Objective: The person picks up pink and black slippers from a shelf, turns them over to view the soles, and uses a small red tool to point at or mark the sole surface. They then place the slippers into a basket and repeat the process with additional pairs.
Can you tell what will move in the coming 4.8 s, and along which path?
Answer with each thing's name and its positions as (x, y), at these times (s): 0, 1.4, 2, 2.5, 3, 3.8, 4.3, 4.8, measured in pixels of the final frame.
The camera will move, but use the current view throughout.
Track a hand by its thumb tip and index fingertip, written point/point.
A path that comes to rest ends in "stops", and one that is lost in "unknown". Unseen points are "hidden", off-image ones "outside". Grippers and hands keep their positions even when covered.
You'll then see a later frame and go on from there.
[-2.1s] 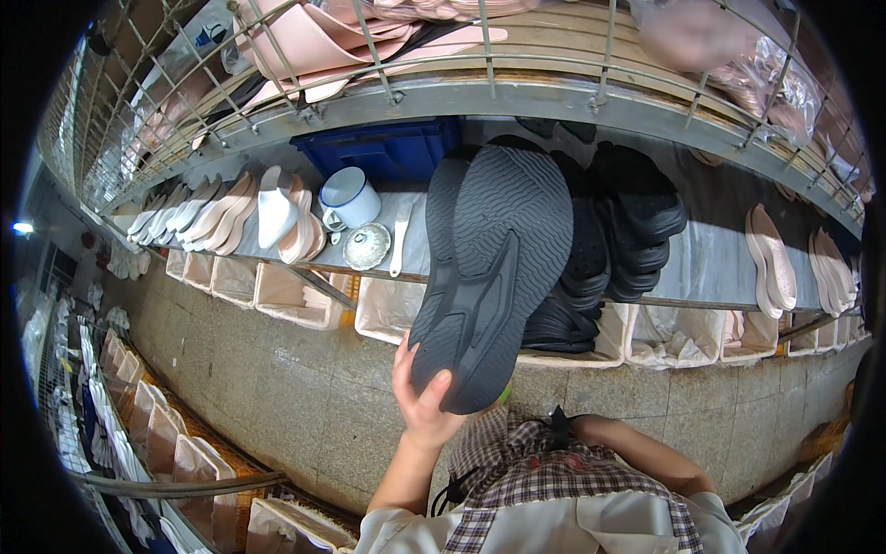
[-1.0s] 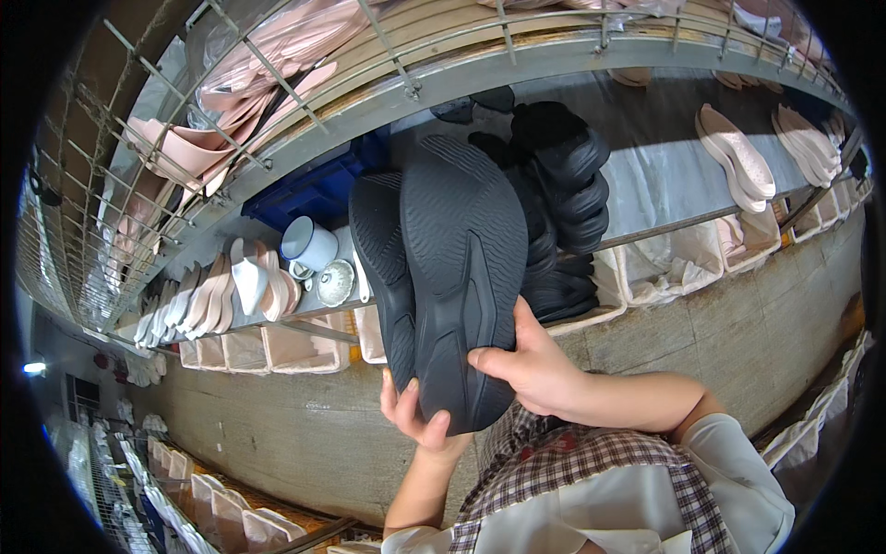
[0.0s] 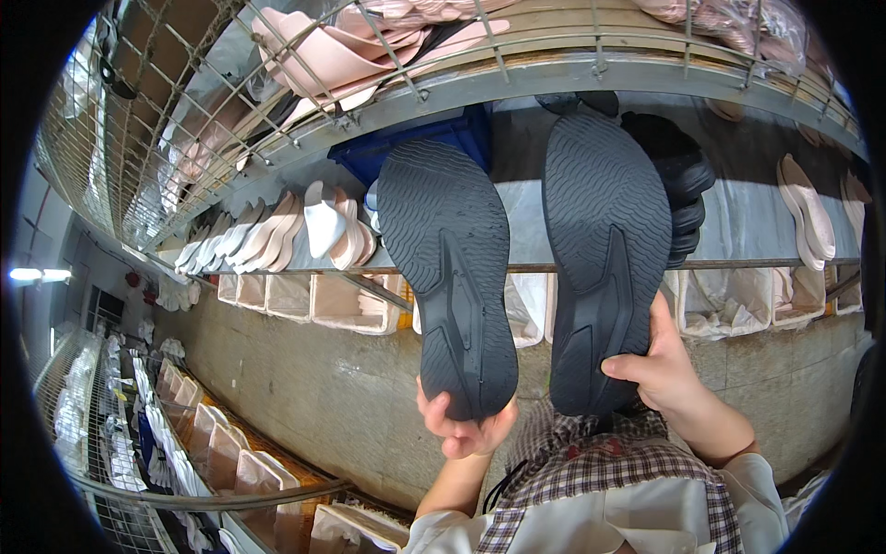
black shoe sole: (604, 263) (531, 209) (676, 262) hidden hidden hidden hidden hidden
black shoe sole: (451, 280) (528, 222) (671, 274) hidden hidden hidden hidden hidden
pink shoe sole: (724, 108) (724, 108) (724, 108) (724, 108) (741, 95) (854, 363) (838, 386) (852, 377)
pink shoe sole: hidden hidden (729, 105) (729, 105) (796, 201) (841, 392) (831, 411) (838, 397)
left hand: (512, 390)/(447, 439) (528, 255)/(502, 219) (696, 303)/(724, 281) (722, 121)/(697, 108) (725, 83)/(726, 87) (856, 350)/(849, 346) (837, 380)/(833, 386) (846, 372)/(847, 358)
right hand: (605, 365)/(622, 269) (646, 409)/(645, 403) (713, 439)/(700, 456) (744, 411)/(748, 403) (788, 363)/(787, 359) unknown

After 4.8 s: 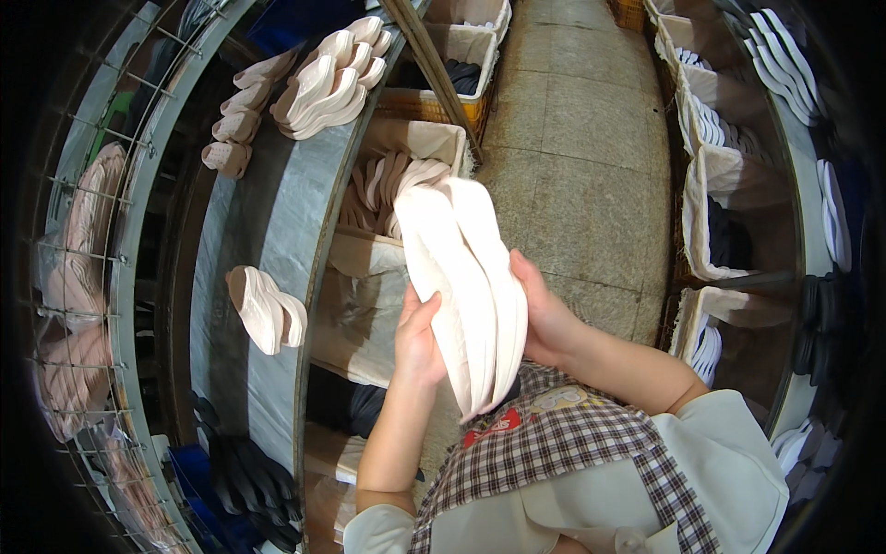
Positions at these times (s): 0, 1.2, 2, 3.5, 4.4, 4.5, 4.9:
pink shoe sole: (443, 298) (390, 311) (413, 307) (396, 309) (356, 315) (350, 318) (325, 334)
pink shoe sole: (491, 288) (452, 275) (469, 252) (442, 276) (365, 295) (411, 246) (491, 191)
left hand: (438, 296)/(433, 264) (419, 306)/(420, 274) (417, 324)/(401, 279) (410, 295)/(399, 267) (392, 300)/(422, 278) (356, 316)/(381, 284) (318, 334)/(349, 295)
right hand: (507, 253)/(458, 262) (482, 351)/(462, 287) (493, 347)/(462, 281) (505, 354)/(466, 298) (458, 397)/(441, 314) (514, 354)/(476, 270) (572, 264)/(516, 231)

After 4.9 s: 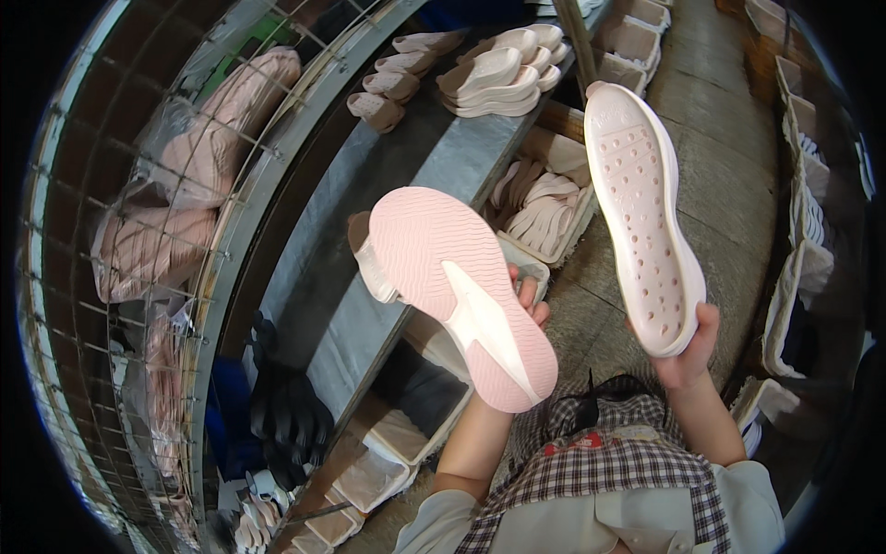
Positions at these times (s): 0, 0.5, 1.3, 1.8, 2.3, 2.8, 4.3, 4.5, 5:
pink shoe sole: (464, 298) (363, 375) (381, 258) stops
pink shoe sole: (642, 222) (401, 355) (406, 263) stops
stack of pink shoe soles: (375, 109) (375, 109) (375, 109) (375, 109) (363, 122) (377, 87) (560, 180) (612, 144) (682, 131)
left hand: (468, 294)/(511, 268) (364, 357)/(390, 343) (296, 269)/(278, 269) (380, 142)/(359, 139) (363, 142)/(368, 143) (377, 96)/(376, 110) (555, 232)/(550, 241) (590, 168)/(582, 173) (660, 107)/(669, 130)
right hand: (701, 303)/(660, 262) (514, 393)/(496, 332) (623, 405)/(606, 393) (687, 302)/(685, 302) (633, 239)/(634, 238) (631, 225)/(631, 220) (590, 177)/(561, 195) (651, 144)/(625, 151) (719, 130)/(685, 142)

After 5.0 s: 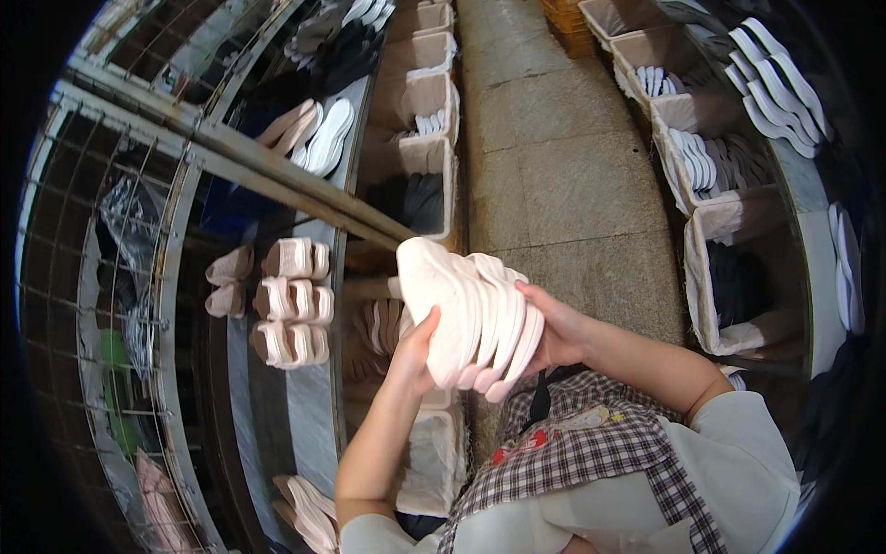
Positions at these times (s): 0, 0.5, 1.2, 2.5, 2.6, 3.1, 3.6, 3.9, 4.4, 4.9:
stack of pink shoe soles: (471, 319) (484, 327) (458, 310) (435, 319) (432, 322) (438, 317) (438, 320) (435, 332) (455, 358) (452, 346)
right hand: (520, 280)/(484, 320) (529, 288)/(495, 331) (505, 302)/(499, 283) (509, 369)/(507, 290) (508, 373)/(506, 292) (510, 349)/(510, 287) (515, 362)/(504, 293) (514, 363)/(500, 286) (523, 310)/(485, 274) (534, 328)/(503, 312)

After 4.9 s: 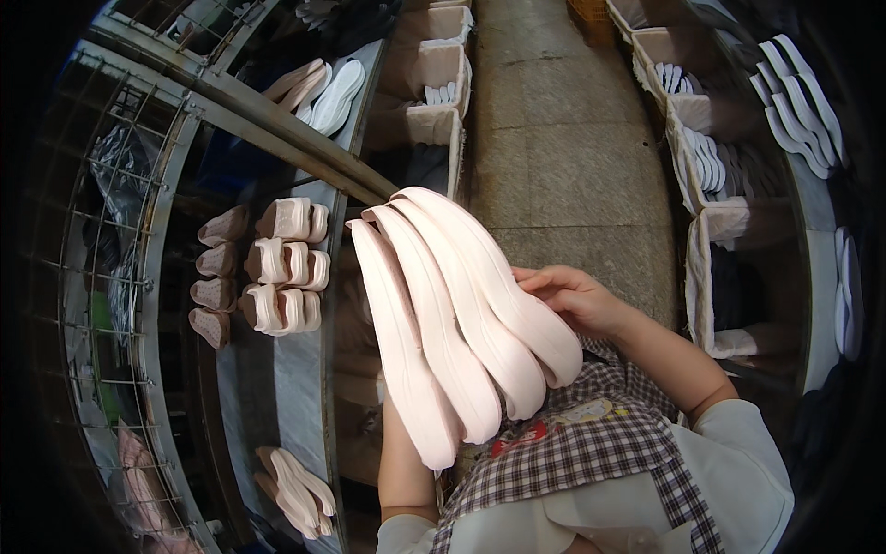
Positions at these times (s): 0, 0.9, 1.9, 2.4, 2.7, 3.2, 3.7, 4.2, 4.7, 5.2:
stack of pink shoe soles: (457, 321) (478, 324) (480, 331) (452, 319) (448, 321) (467, 299) (463, 307) (463, 311) (473, 315) (484, 323)
left hand: (414, 307)/(440, 284) (420, 309)/(448, 292) (439, 303)/(472, 287) (416, 309)/(452, 282) (416, 308)/(453, 280) (405, 308)/(447, 276) (396, 303)/(445, 268) (413, 286)/(457, 256) (424, 300)/(437, 280) (372, 312)/(321, 305)
right hand: (544, 308)/(515, 289) (538, 275)/(518, 282) (534, 273)/(513, 284) (537, 289)/(502, 279) (530, 319)/(506, 274) (579, 270)/(515, 246) (558, 292)/(511, 268) (542, 294)/(498, 273) (558, 299)/(518, 275) (491, 307)/(474, 293)

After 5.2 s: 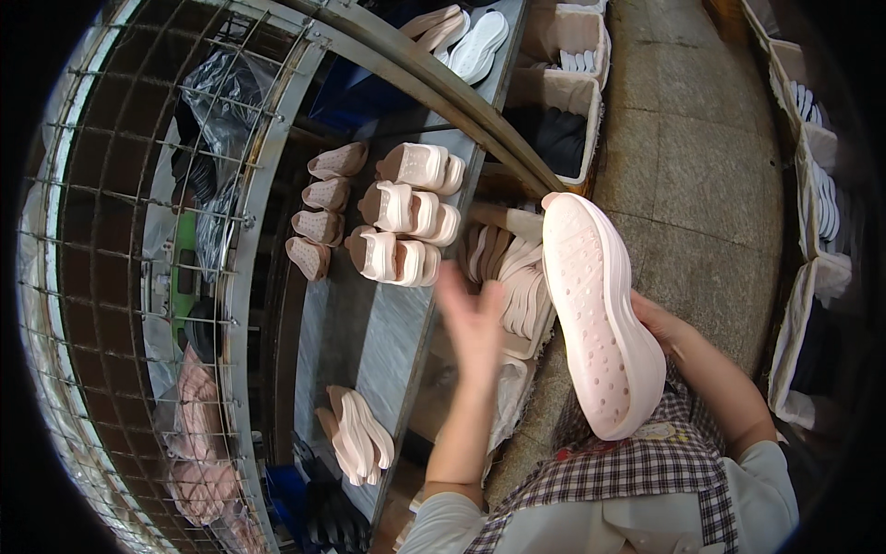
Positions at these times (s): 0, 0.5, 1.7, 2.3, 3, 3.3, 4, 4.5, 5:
stack of pink shoe soles: (604, 319) (580, 302) (501, 287) (464, 281) (470, 276) (470, 276) hidden hidden hidden
pink shoe sole: (317, 227) (317, 227) (317, 227) (317, 227) (317, 227) (317, 227) (344, 231) (335, 214) (327, 197)
left hand: (501, 284)/(444, 265) (400, 364)/(373, 341) (477, 277)/(467, 276) (444, 266)/(437, 267) (482, 289)/(468, 284) (551, 357)/(557, 338) (324, 238)/(335, 230) (321, 225)/(324, 221) (324, 198)/(335, 196)
right hand: (621, 307)/(601, 284) (595, 289)/(583, 270) (510, 289)/(523, 268) (477, 316)/(477, 310) (561, 380)/(558, 374) (596, 377)/(595, 372) (576, 364)/(578, 357) (587, 369)/(589, 362) (587, 376)/(591, 368)

